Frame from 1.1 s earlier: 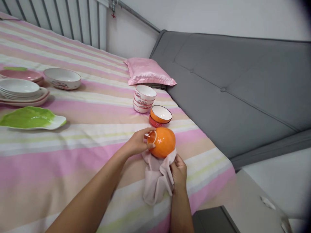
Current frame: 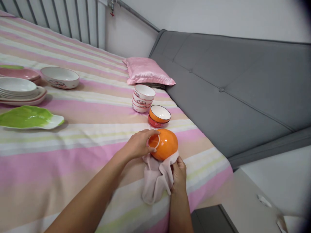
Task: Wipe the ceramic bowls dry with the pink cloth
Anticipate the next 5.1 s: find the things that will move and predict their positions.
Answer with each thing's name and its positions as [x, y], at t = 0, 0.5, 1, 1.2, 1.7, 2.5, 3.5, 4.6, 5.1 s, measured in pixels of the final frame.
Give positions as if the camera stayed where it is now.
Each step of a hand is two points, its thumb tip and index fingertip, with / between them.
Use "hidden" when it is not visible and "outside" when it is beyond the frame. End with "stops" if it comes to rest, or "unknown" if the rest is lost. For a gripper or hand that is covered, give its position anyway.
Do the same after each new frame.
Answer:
left hand: [153, 149]/[160, 134] [155, 146]/[156, 130] [156, 144]/[154, 129] [162, 145]/[155, 134] [155, 136]/[149, 133] [154, 144]/[156, 128] [157, 143]/[152, 131] [158, 151]/[161, 134] [160, 150]/[160, 134]

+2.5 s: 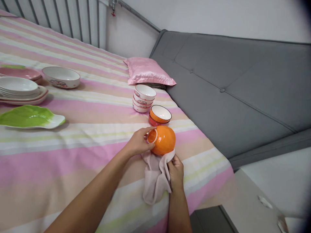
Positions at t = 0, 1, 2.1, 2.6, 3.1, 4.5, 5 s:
orange ceramic bowl: [162, 140] [161, 141] [166, 146] [166, 146] [162, 141] [163, 143] [160, 140]
left hand: [154, 144]/[157, 128] [158, 143]/[153, 131] [158, 151]/[161, 134] [161, 150]/[160, 134] [158, 143]/[153, 130] [155, 149]/[156, 133] [155, 144]/[152, 129]
right hand: [165, 155]/[165, 150] [165, 156]/[164, 151] [175, 155]/[170, 150] unknown

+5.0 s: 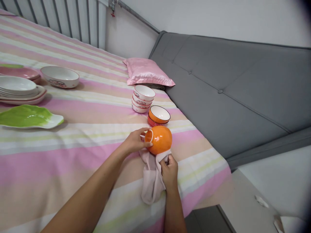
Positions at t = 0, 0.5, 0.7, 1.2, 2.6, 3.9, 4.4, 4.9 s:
orange ceramic bowl: [159, 140] [163, 143] [164, 145] [164, 145] [161, 142] [164, 146] [162, 142] [161, 140]
left hand: [153, 145]/[151, 130] [153, 148]/[157, 132] [154, 150]/[160, 134] [155, 151]/[160, 134] [158, 140]/[150, 134] [157, 151]/[163, 135] [156, 145]/[156, 129] [156, 143]/[154, 128]
right hand: [160, 157]/[160, 159] [166, 155]/[165, 155] [169, 156]/[169, 151] [174, 158]/[173, 151] [166, 155]/[164, 149] [179, 155]/[172, 150] [170, 154]/[168, 153] [164, 154]/[164, 152]

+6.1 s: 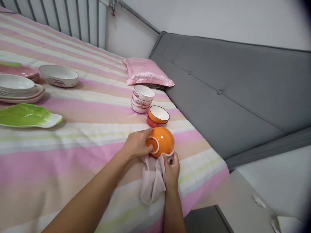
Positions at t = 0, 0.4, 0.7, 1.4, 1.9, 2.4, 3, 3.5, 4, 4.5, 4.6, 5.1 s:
orange ceramic bowl: [160, 141] [160, 142] [159, 144] [162, 149] [162, 148] [159, 143] [159, 145] [159, 146] [162, 149] [163, 150] [162, 151] [160, 149]
pink cloth: [154, 178] [155, 178] [155, 178] [155, 180] [155, 180] [158, 176] [163, 166] [154, 167] [158, 173] [158, 175] [157, 175] [155, 172]
left hand: [149, 145]/[154, 129] [150, 144]/[153, 131] [150, 148]/[154, 132] [160, 163]/[160, 137] [161, 162]/[159, 135] [161, 153]/[155, 131] [160, 154]/[157, 132] [156, 157]/[161, 135] [160, 160]/[160, 134] [161, 162]/[162, 135] [161, 162]/[162, 136] [158, 161]/[166, 139]
right hand: [164, 153]/[167, 150] [169, 153]/[166, 152] [173, 153]/[166, 155] [178, 154]/[175, 147] [181, 156]/[171, 162] [178, 155]/[175, 154] [183, 155]/[177, 149] [162, 153]/[165, 139] [177, 152]/[177, 142] [178, 153]/[177, 143] [174, 154]/[174, 142] [167, 153]/[165, 141]

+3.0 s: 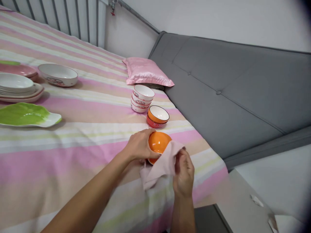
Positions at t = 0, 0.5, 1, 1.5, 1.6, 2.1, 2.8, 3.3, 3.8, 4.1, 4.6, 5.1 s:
orange ceramic bowl: [159, 144] [159, 146] [161, 149] [162, 150] [161, 150] [160, 148] [166, 153] [161, 154] [164, 152] [166, 152] [161, 160] [165, 150]
pink cloth: [162, 166] [154, 167] [157, 172] [157, 174] [156, 174] [154, 171] [159, 177] [155, 175] [159, 176] [159, 177] [155, 176] [158, 175]
left hand: [160, 154]/[157, 132] [156, 157]/[160, 134] [159, 159]/[159, 134] [160, 161]/[161, 135] [160, 162]/[162, 136] [158, 161]/[165, 139] [166, 167]/[167, 141] [165, 161]/[169, 144] [161, 168]/[158, 138] [165, 167]/[160, 144] [164, 157]/[170, 140] [163, 164]/[161, 133]
right hand: [182, 155]/[177, 149] [162, 152]/[165, 138] [177, 152]/[177, 142] [177, 153]/[177, 142] [174, 153]/[173, 141] [166, 152]/[165, 140] [182, 153]/[177, 143] [169, 152]/[170, 139] [181, 153]/[179, 142] [182, 154]/[181, 142] [168, 152]/[169, 139] [177, 151]/[178, 139]

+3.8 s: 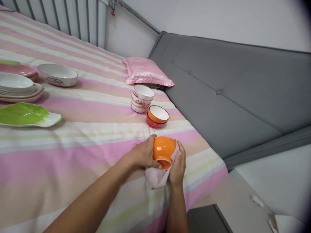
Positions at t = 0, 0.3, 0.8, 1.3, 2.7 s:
orange ceramic bowl: [164, 151] [166, 152] [161, 160] [164, 150] [163, 149]
left hand: [161, 168]/[158, 138] [165, 167]/[160, 144] [164, 157]/[169, 140] [163, 164]/[161, 133] [164, 159]/[166, 138]
right hand: [181, 153]/[179, 141] [182, 154]/[181, 142] [168, 152]/[169, 138] [177, 151]/[177, 139] [169, 151]/[169, 138]

